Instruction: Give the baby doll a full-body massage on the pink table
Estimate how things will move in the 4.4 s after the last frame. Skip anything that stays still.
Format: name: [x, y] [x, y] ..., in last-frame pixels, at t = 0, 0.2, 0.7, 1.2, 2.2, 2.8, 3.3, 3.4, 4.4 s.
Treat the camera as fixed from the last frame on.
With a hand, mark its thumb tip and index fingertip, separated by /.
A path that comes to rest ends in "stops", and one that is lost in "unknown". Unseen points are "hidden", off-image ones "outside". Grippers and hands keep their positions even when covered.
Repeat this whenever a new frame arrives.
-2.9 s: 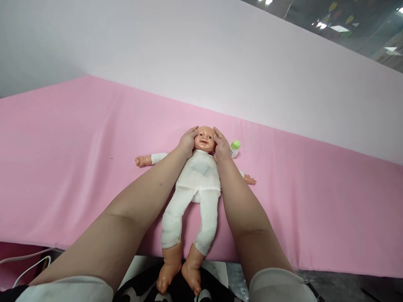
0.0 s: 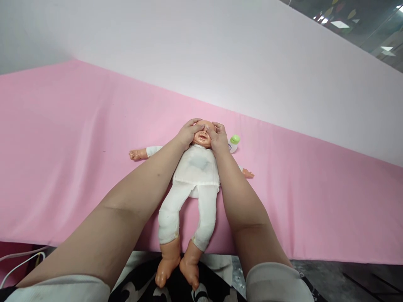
left hand: [204, 127]/[202, 121] [200, 126]/[202, 120] [192, 129]/[195, 128] [202, 140]/[196, 126] [200, 136]/[197, 127] [199, 135]/[196, 127] [194, 130]/[196, 125] [201, 137]/[196, 125] [195, 130]/[195, 125]
right hand: [207, 126]/[212, 122] [211, 126]/[212, 121] [218, 131]/[215, 127] [200, 140]/[216, 128] [206, 137]/[214, 128] [206, 137]/[214, 128] [212, 134]/[214, 128] [203, 138]/[213, 128] [213, 134]/[212, 129]

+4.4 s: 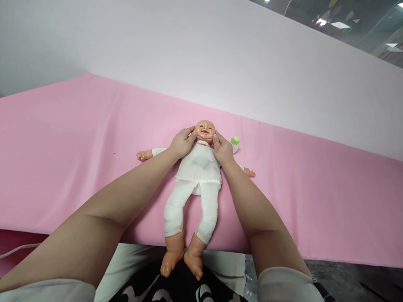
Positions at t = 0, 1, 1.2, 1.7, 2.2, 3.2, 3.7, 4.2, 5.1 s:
right hand: [214, 135]/[213, 131] [214, 134]/[213, 130] [205, 139]/[213, 131] [208, 137]/[213, 131] [215, 135]/[213, 131] [215, 135]/[213, 132] [204, 140]/[213, 135] [216, 138]/[214, 135] [228, 152]/[232, 136]

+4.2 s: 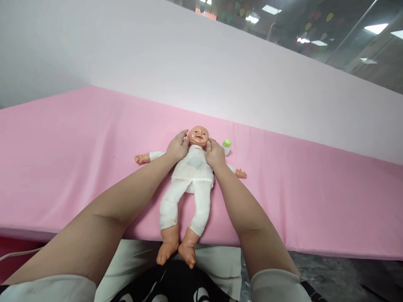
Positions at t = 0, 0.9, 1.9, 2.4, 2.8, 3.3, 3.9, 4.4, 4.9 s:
left hand: [188, 137]/[189, 131] [223, 133]/[223, 141] [185, 118]/[203, 126] [195, 124]/[213, 134] [186, 122]/[208, 131] [195, 127]/[210, 136] [193, 125]/[212, 133] [195, 126]/[209, 134] [186, 122]/[202, 128]
right hand: [209, 142]/[207, 139] [221, 154]/[224, 139] [188, 169]/[190, 145] [190, 167]/[199, 139] [181, 183]/[189, 147] [188, 170]/[196, 142] [182, 180]/[192, 145] [188, 171]/[196, 143] [186, 178]/[189, 152]

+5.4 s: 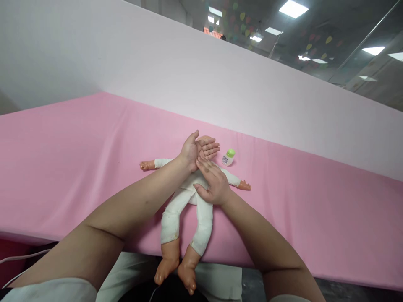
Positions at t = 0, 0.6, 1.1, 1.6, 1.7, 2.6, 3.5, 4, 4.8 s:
left hand: [198, 130]/[213, 139] [199, 150]/[200, 154] [195, 163]/[198, 159] [203, 186]/[209, 181] [208, 212]/[219, 209] [190, 160]/[194, 161] [199, 179]/[208, 176] [202, 179]/[209, 167] [190, 162]/[190, 163]
right hand: [195, 184]/[194, 160] [190, 201]/[184, 179] [190, 205]/[185, 186] [216, 171]/[209, 162] [217, 171]/[209, 162] [197, 204]/[190, 183] [216, 172]/[209, 162] [216, 173]/[209, 163] [193, 201]/[188, 181]

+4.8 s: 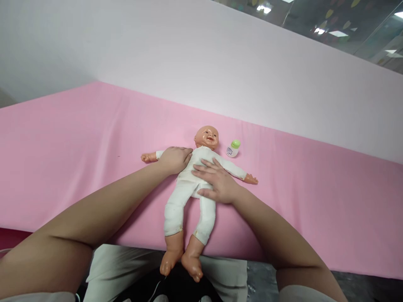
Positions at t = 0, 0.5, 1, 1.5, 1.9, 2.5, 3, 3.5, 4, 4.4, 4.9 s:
left hand: [191, 154]/[192, 155] [205, 181]/[214, 176] [203, 168]/[209, 157] [193, 153]/[197, 150] [194, 155]/[197, 151] [167, 154]/[162, 146] [163, 145]/[158, 140] [157, 145]/[157, 141] [156, 141]/[158, 143] [158, 145]/[158, 140] [156, 141]/[160, 142]
right hand: [196, 194]/[190, 174] [221, 166]/[212, 153] [221, 168]/[212, 153] [187, 212]/[177, 189] [209, 167]/[209, 153] [239, 172]/[241, 162] [248, 168]/[251, 165] [250, 163]/[249, 161] [250, 160]/[250, 164] [250, 162]/[251, 159] [250, 159]/[250, 163]

